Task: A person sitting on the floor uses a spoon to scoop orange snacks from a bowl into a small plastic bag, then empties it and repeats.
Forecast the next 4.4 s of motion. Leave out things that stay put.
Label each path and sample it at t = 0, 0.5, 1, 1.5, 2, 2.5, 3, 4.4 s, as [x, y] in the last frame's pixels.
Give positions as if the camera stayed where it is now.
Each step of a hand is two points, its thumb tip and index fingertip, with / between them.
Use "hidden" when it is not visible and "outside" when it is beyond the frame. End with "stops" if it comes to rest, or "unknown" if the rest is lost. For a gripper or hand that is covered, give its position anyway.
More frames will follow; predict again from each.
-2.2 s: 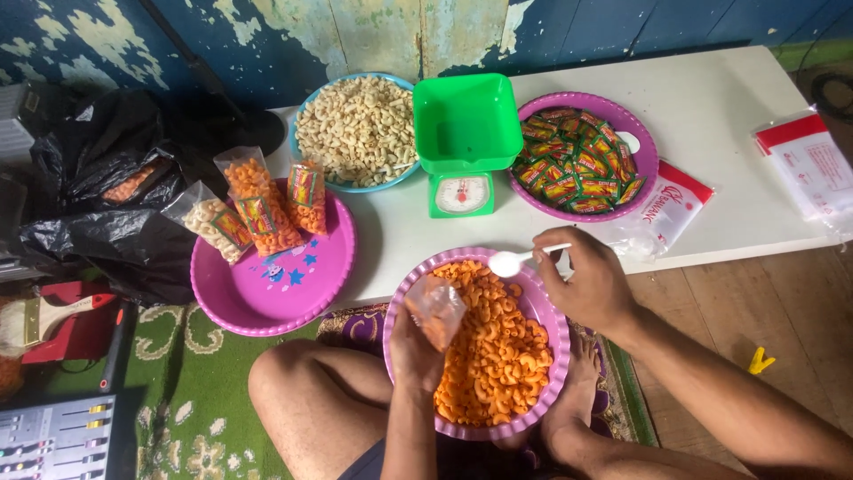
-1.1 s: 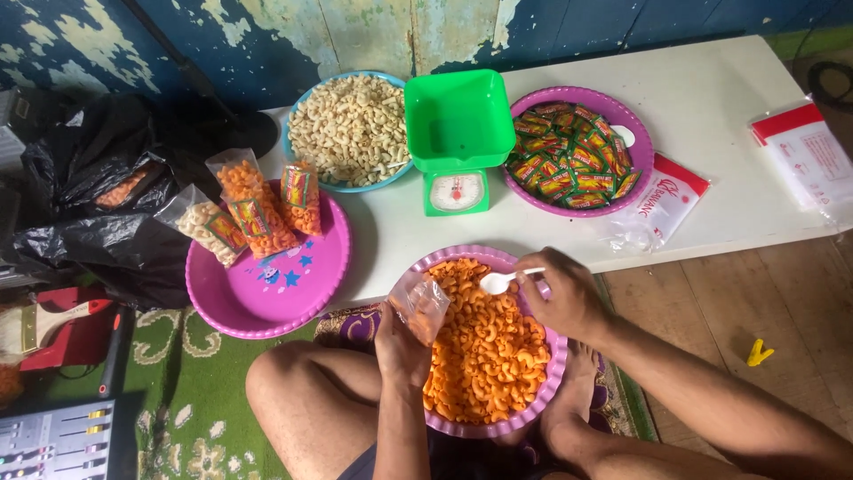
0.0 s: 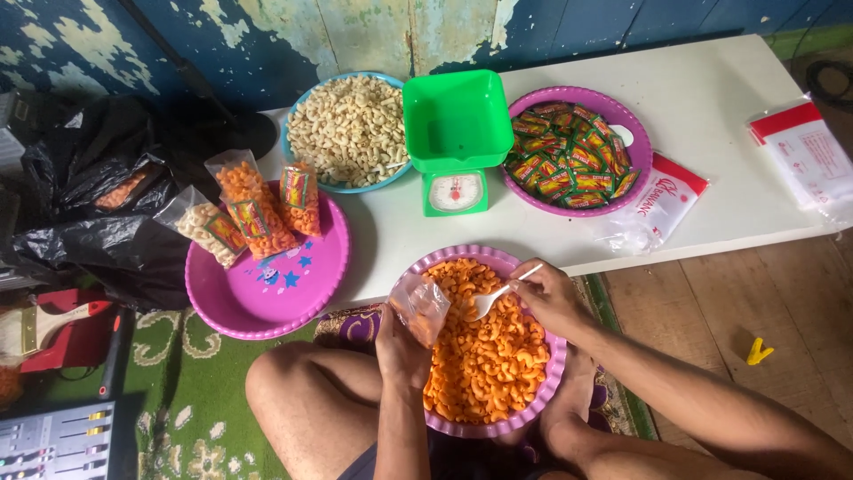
white plastic spoon: [500, 292] [505, 287] [508, 288] [507, 261] [457, 299] [474, 305] [470, 310] [513, 288]
small clear plastic bag: [420, 309] [421, 311] [423, 315] [423, 314] [447, 324] [456, 320] [452, 320] [391, 322]
left hand: [382, 305]/[400, 288] [386, 303]/[406, 283] [388, 309]/[409, 289] [383, 310]/[407, 292] [407, 315]/[435, 298] [413, 309]/[444, 291] [411, 305]/[450, 290] [353, 311]/[387, 293]
right hand: [516, 288]/[512, 280] [524, 283]/[521, 275] [525, 285]/[525, 277] [533, 260]/[529, 246] [481, 303]/[475, 299] [489, 304]/[485, 302] [487, 309]/[483, 307] [522, 285]/[523, 284]

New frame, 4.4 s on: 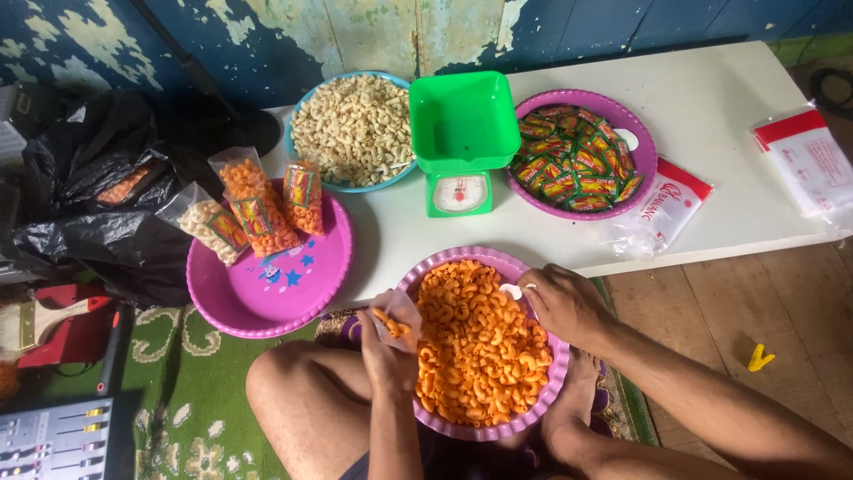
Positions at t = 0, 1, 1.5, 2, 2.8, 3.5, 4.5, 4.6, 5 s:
white plastic spoon: [518, 291] [486, 297] [457, 275] [472, 314] [533, 306] [530, 290] [529, 296] [528, 299] [525, 313]
small clear plastic bag: [396, 321] [389, 325] [391, 329] [383, 326] [399, 323] [421, 320] [411, 321] stops
left hand: [358, 310]/[392, 292] [353, 319]/[381, 297] [349, 318]/[377, 296] [345, 316]/[375, 294] [362, 309]/[389, 292] [381, 300]/[413, 295] [372, 302]/[403, 298] stops
right hand: [527, 288]/[528, 287] [506, 297]/[500, 304] [481, 280]/[457, 285] [493, 317]/[481, 323] [544, 305]/[545, 304] [528, 298]/[536, 299] [540, 322]/[546, 315] [533, 333]/[538, 330] [528, 303]/[529, 310]

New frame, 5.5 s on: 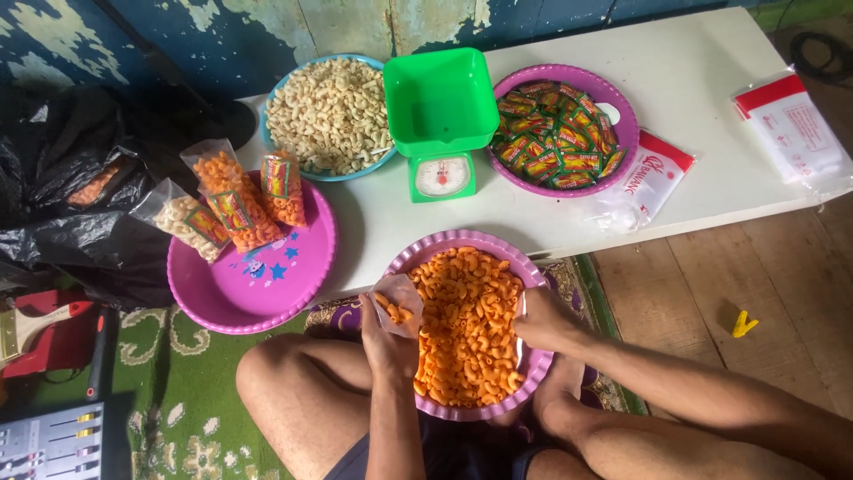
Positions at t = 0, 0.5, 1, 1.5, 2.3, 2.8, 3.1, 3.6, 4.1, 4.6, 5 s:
white plastic spoon: [520, 323] [505, 293] [498, 281] [509, 277] [515, 270] [517, 275] [516, 279] [511, 291] [511, 288] [509, 287] [503, 268]
right hand: [525, 329]/[525, 335] [509, 296]/[502, 292] [511, 284]/[505, 279] [527, 275]/[518, 268] [534, 263]/[529, 257] [536, 266]/[530, 261] [537, 269]/[528, 264] [527, 286]/[516, 284] [526, 284]/[522, 278] [525, 278]/[522, 273] [527, 255]/[521, 252]

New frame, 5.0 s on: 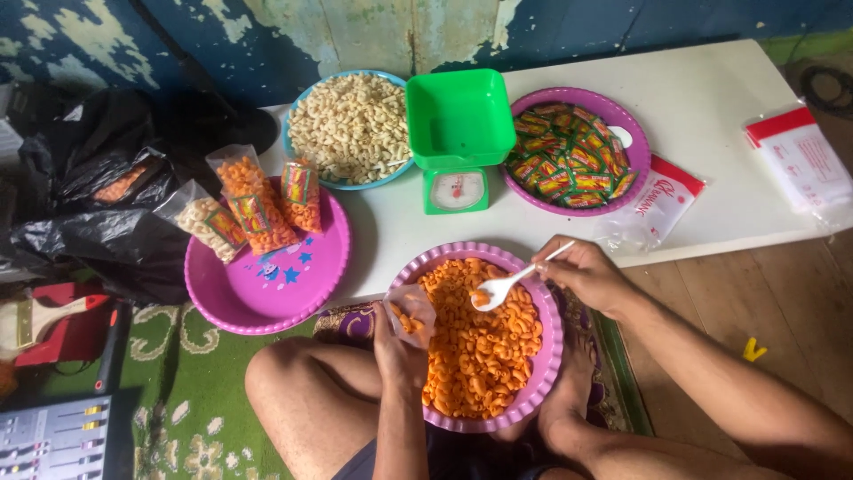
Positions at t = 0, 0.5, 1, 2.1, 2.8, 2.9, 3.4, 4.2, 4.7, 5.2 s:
white plastic spoon: [514, 279] [469, 307] [498, 273] [521, 273] [528, 278] [530, 278] [534, 273] [535, 276] [530, 274] [517, 250]
small clear plastic bag: [411, 316] [441, 320] [428, 316] stops
left hand: [373, 294]/[403, 290] [397, 297]/[431, 286] [384, 302]/[419, 283] [380, 300]/[415, 284] stops
right hand: [540, 267]/[533, 264] [489, 310]/[481, 315] [523, 272]/[513, 270] [535, 274]/[530, 274] [543, 280]/[538, 273] [543, 278]/[539, 272] [553, 269]/[548, 265] [552, 272]/[548, 267] [548, 274]/[541, 270] [546, 242]/[542, 236]

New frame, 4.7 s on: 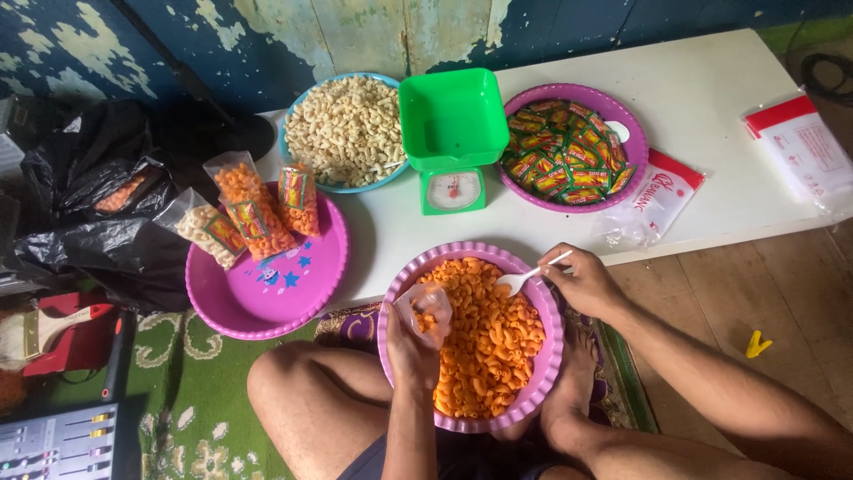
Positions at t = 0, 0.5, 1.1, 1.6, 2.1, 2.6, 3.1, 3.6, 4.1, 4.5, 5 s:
white plastic spoon: [529, 273] [513, 250] [464, 303] [454, 309] [461, 306] [523, 272] [530, 278] [533, 275] [533, 271] [502, 261] [474, 295]
small clear plastic bag: [425, 315] [424, 314] [440, 321] [446, 323] [438, 321] [422, 318] [425, 318] [427, 316] [428, 317] [428, 319] [438, 325]
left hand: [377, 300]/[409, 287] [374, 302]/[409, 286] [395, 296]/[429, 287] [403, 297]/[443, 284] [404, 300]/[434, 289] [380, 301]/[408, 295] [385, 298]/[418, 295] [387, 298]/[422, 291] [389, 300]/[422, 292] [385, 299]/[419, 290] [390, 305]/[427, 288]
right hand: [547, 273]/[540, 269] [543, 242]/[539, 235] [483, 310]/[477, 316] [478, 318]/[470, 330] [489, 313]/[479, 325] [541, 272]/[534, 275] [546, 279]/[540, 273] [551, 273]/[546, 266] [554, 270]/[545, 266] [533, 248]/[525, 243] [501, 292]/[492, 286]

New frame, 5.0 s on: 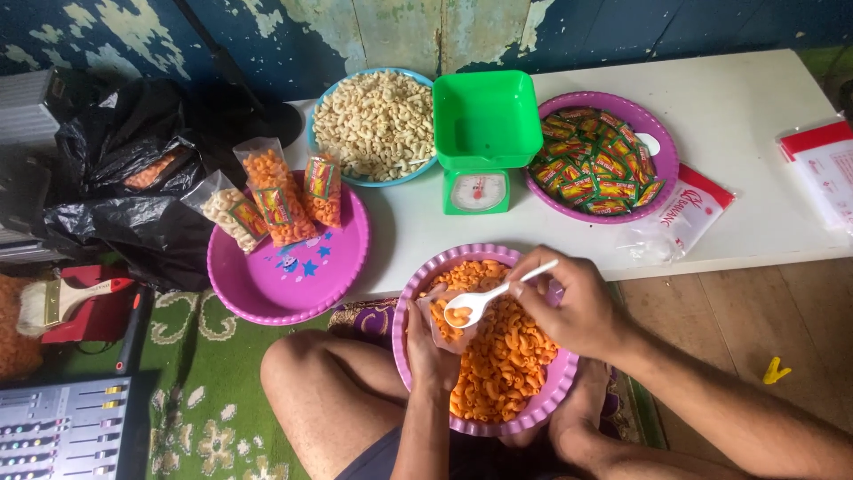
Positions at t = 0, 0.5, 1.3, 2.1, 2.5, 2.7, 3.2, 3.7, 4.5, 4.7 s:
white plastic spoon: [492, 293] [490, 301] [471, 304] [468, 313] [476, 308] [470, 316] [470, 327] [532, 268] [521, 278] [505, 266]
small clear plastic bag: [450, 321] [453, 323] [455, 323] [458, 327] [458, 324] [459, 325] [456, 326] [425, 321] [430, 319] [432, 319]
left hand: [404, 298]/[441, 284] [403, 301]/[440, 286] [413, 297]/[453, 286] [413, 301]/[458, 290] [413, 294]/[457, 293] [413, 297]/[457, 291] [406, 301]/[452, 289] [378, 300]/[421, 292] [384, 296]/[429, 289] [382, 296]/[427, 287]
right hand: [519, 293]/[511, 286] [514, 300]/[506, 297] [497, 313]/[490, 326] [491, 321]/[485, 329] [500, 319]/[496, 330] [493, 326]/[492, 336] [490, 334]/[488, 341] [548, 272]/[545, 268] [541, 283]/[534, 287] [529, 274]/[514, 279]

